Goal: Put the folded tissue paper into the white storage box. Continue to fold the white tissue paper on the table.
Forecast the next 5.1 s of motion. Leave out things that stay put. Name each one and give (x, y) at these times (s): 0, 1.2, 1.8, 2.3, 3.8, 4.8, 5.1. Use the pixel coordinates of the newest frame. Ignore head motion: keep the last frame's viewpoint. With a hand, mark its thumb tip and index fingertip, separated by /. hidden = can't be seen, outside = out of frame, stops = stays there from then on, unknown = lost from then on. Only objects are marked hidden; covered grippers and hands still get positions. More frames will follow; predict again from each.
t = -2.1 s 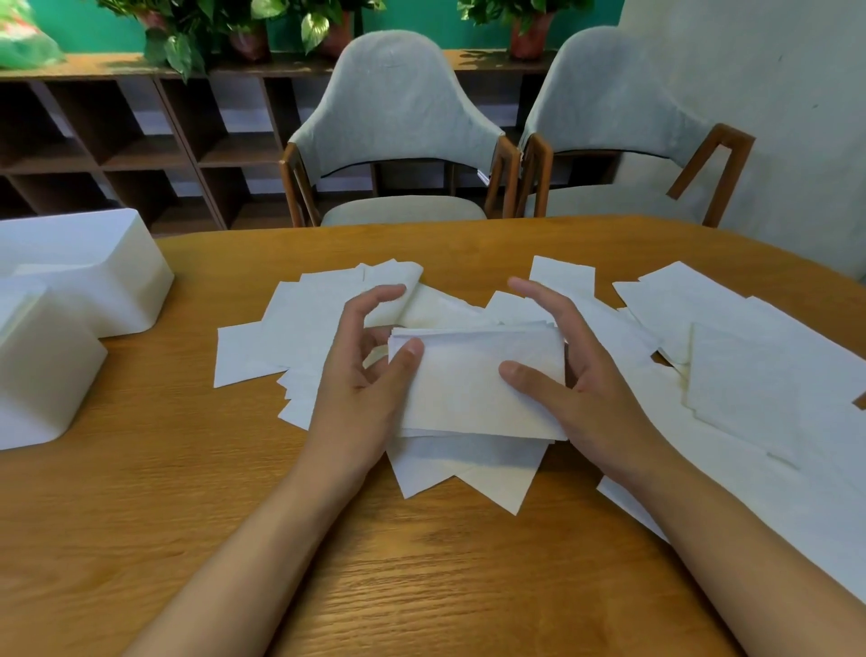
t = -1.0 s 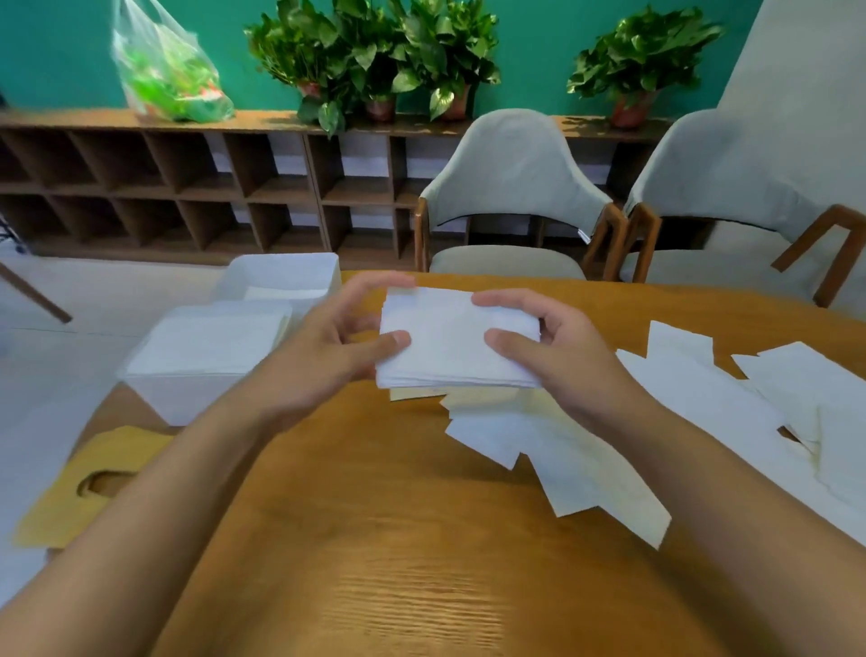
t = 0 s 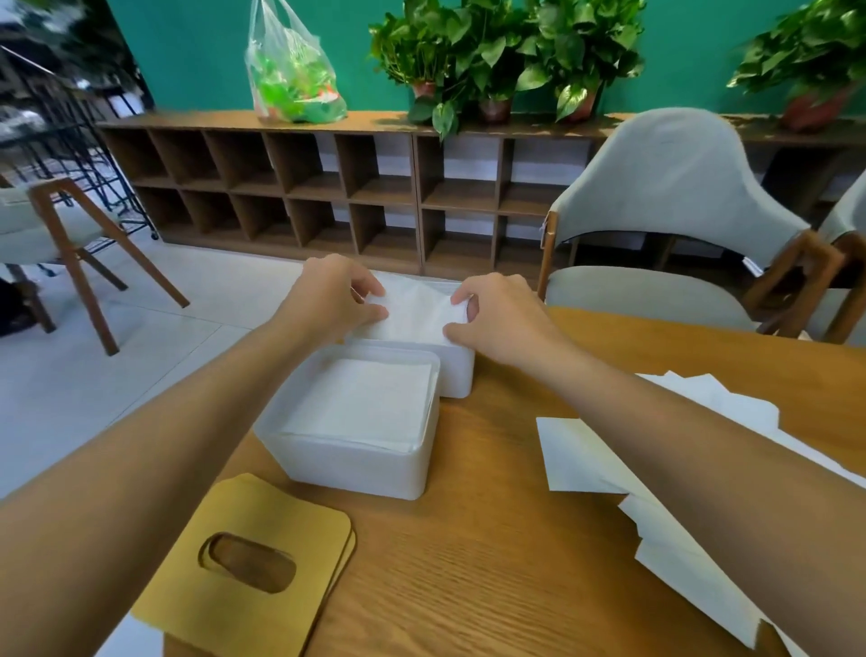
white tissue sheet: hidden hidden (769, 454) (791, 460) (860, 606) outside outside
white tissue sheet: hidden hidden hidden hidden hidden (814, 592) (846, 589)
left hand: (384, 307)/(379, 291) (644, 398)/(650, 379) (812, 506)/(759, 451) (794, 510)/(809, 510) (823, 552)/(821, 523) (839, 598)/(848, 577) outside
right hand: (443, 319)/(452, 292) (716, 456)/(712, 392) (797, 547)/(809, 484) (837, 544)/(858, 498) outside outside outside

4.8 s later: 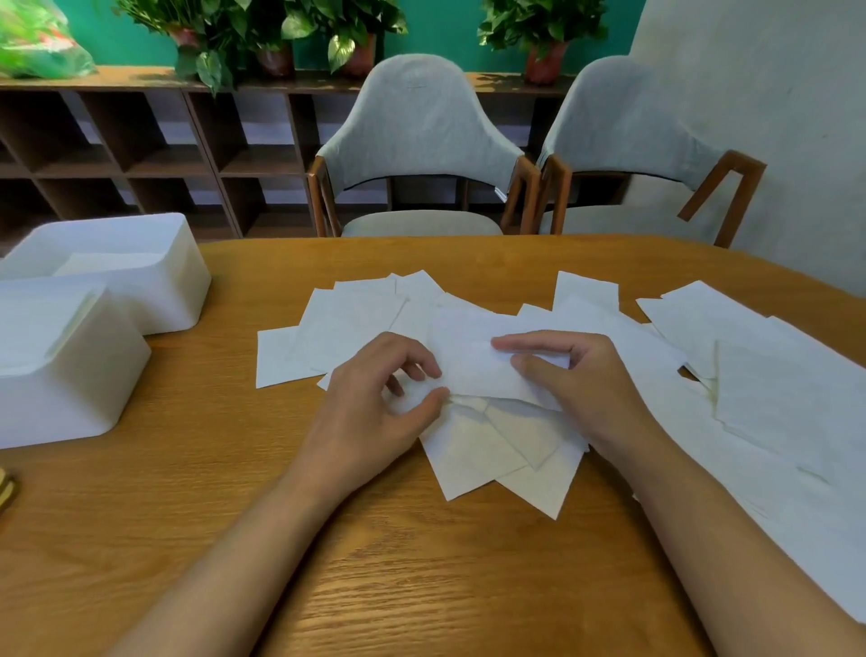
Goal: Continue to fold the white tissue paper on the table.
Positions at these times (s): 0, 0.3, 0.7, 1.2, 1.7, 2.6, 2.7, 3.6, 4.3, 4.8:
white tissue sheet: (494, 356) (522, 332) (519, 327) (523, 308) (528, 340) hidden hidden hidden hidden hidden
white tissue sheet: (422, 393) (454, 387) (463, 368) (445, 364) (452, 381) (485, 368) (485, 369) (517, 338) (527, 313) hidden
white tissue sheet: (525, 427) (525, 427) (525, 427) (525, 427) (525, 427) (525, 427) (525, 427) (538, 414) (478, 389) (473, 379)
left hand: (443, 394)/(436, 373) (475, 417)/(488, 373) (454, 391)/(475, 376) (390, 315)/(409, 320) (434, 354)/(426, 330) (442, 347)/(413, 299) (442, 356)/(416, 305) (478, 399)/(500, 386) (439, 365)/(434, 360) (426, 352)/(430, 340)
right hand: (518, 347)/(501, 337) (557, 335)/(540, 320) (558, 335)/(539, 311) (559, 313)/(535, 302) (508, 352)/(508, 345) (508, 342)/(537, 279) (507, 341)/(536, 280) (547, 335)/(530, 318) (542, 320)/(533, 296) (497, 364)/(482, 344)

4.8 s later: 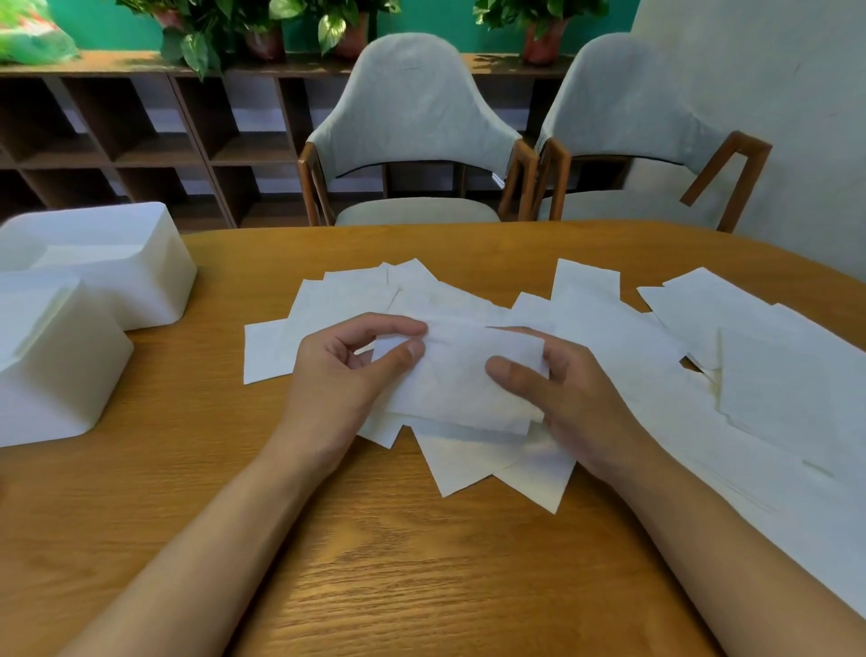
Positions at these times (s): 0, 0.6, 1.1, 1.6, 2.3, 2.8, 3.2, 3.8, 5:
white tissue sheet: (460, 379) (452, 380) (467, 371) (484, 349) (507, 329) (509, 321) hidden hidden hidden
white tissue sheet: (467, 461) (467, 461) (467, 461) (467, 461) (486, 441) (482, 440) (478, 377) (465, 382) (477, 374)
left hand: (417, 346)/(421, 334) (421, 349)/(426, 338) (434, 351)/(407, 294) (441, 355)/(400, 299) (448, 393)/(439, 393) (439, 358)/(437, 371) (413, 329)/(420, 345) (438, 360)/(436, 338) (422, 339)/(421, 301)
right hand: (490, 359)/(476, 337) (482, 357)/(481, 321) (497, 339)/(516, 277) (525, 340)/(509, 317) (545, 328)/(530, 309) (548, 323)/(529, 311) (558, 300)/(495, 339) (482, 361)/(490, 305) (499, 347)/(535, 259)

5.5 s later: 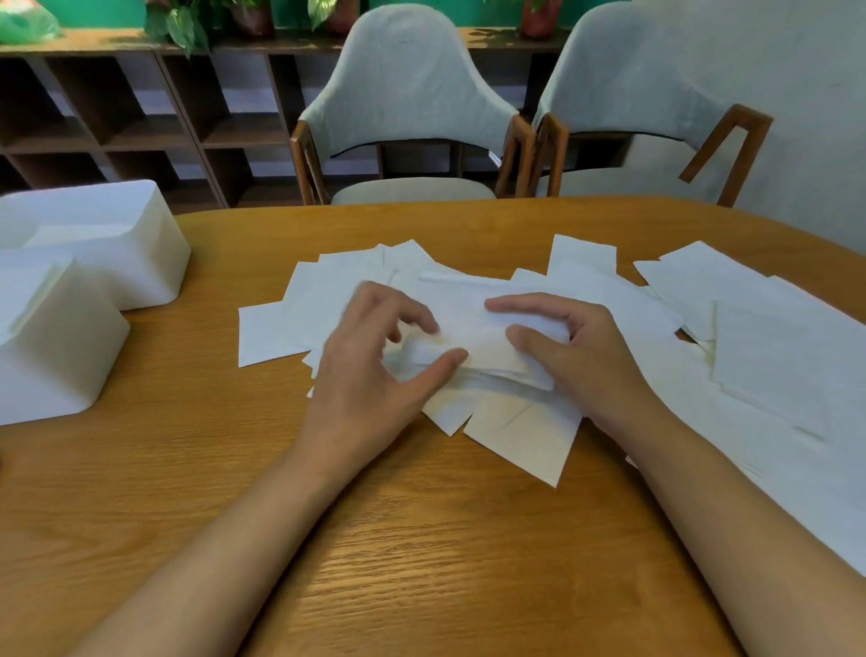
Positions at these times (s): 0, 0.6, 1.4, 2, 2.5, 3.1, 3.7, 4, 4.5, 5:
white tissue sheet: (528, 433) (542, 423) (472, 333) (461, 346) (484, 324) (480, 324) (489, 315) (487, 317) (510, 302) (515, 298)
white tissue sheet: hidden hidden hidden hidden hidden (396, 355) (400, 340) (401, 341) (418, 350) (391, 358)
left hand: (459, 357)/(432, 332) (515, 429)/(517, 423) (408, 323)/(411, 320) (441, 331)/(437, 335) (430, 316)/(411, 281) (392, 325)/(385, 295) (414, 357)/(391, 359) (404, 358)/(396, 368) (388, 326)/(382, 335) (376, 321)/(402, 343)
right hand: (511, 322)/(492, 303) (517, 320)/(493, 303) (511, 307)/(507, 307) (473, 334)/(510, 243) (512, 305)/(543, 226) (512, 323)/(495, 304) (522, 313)/(509, 293) (521, 315)/(505, 293) (545, 304)/(527, 281) (547, 300)/(535, 271)

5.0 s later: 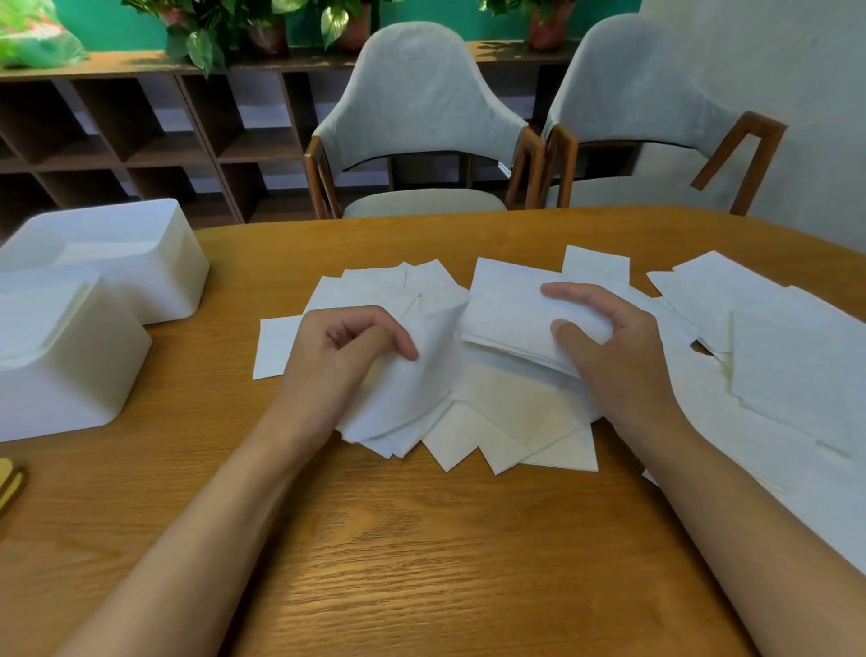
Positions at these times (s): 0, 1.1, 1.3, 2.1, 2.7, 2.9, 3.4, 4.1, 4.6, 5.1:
white tissue sheet: (406, 373) (462, 379) (468, 375) (523, 309) (517, 310) (514, 311) (524, 273) hidden hidden (502, 302)
white tissue sheet: (517, 400) (517, 400) (517, 400) (517, 400) (510, 392) (518, 393) (486, 337) (488, 332) (485, 336) (482, 382)
left hand: (392, 336)/(417, 357) (446, 347)/(447, 329) (439, 341)/(443, 322) (469, 404)/(456, 360) (468, 397)/(488, 355) (491, 395)/(501, 384) (422, 315)/(433, 313) (449, 347)/(450, 324) (457, 365)/(457, 345) (450, 359)/(446, 355)
right hand: (560, 313)/(547, 284) (477, 366)/(509, 263) (481, 354)/(513, 262) (556, 314)/(541, 287) (550, 314)/(535, 289) (545, 316)/(532, 292) (578, 280)/(542, 286) (539, 307)/(528, 327) (532, 316)/(525, 333) (544, 293)/(516, 299)

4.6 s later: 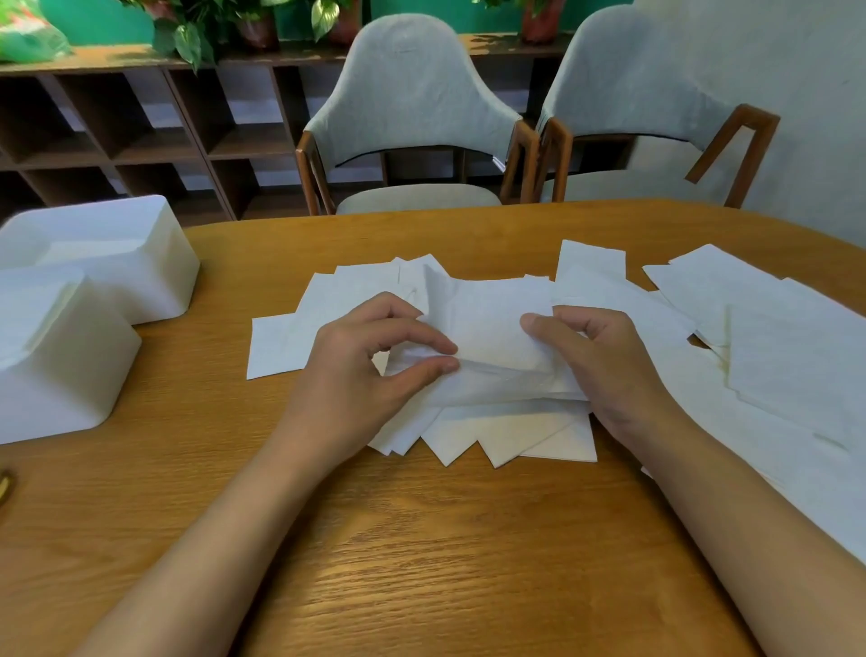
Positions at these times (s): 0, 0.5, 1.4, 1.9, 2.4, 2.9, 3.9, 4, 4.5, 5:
white tissue sheet: (480, 332) (477, 379) (466, 370) (465, 368) (476, 342) (504, 314) (503, 302) (497, 286) hidden hidden
white tissue sheet: (511, 433) (511, 433) (511, 433) (511, 433) (511, 433) (511, 433) (527, 373) (519, 377) (485, 343) (493, 346)
left hand: (453, 362)/(452, 342) (445, 357)/(441, 352) (435, 335)/(429, 318) (434, 329)/(421, 306) (433, 331)/(394, 271) (517, 460)/(510, 428) (456, 351)/(468, 366) (430, 324)/(445, 339) (435, 319)/(429, 300) (443, 332)/(403, 280)
right hand: (528, 312)/(521, 328) (540, 288)/(512, 294) (482, 349)/(507, 273) (482, 340)/(494, 295) (503, 335)/(490, 309) (537, 314)/(521, 294) (551, 293)/(522, 293) (562, 277)/(519, 298) (515, 320)/(510, 313) (507, 325)/(535, 241)

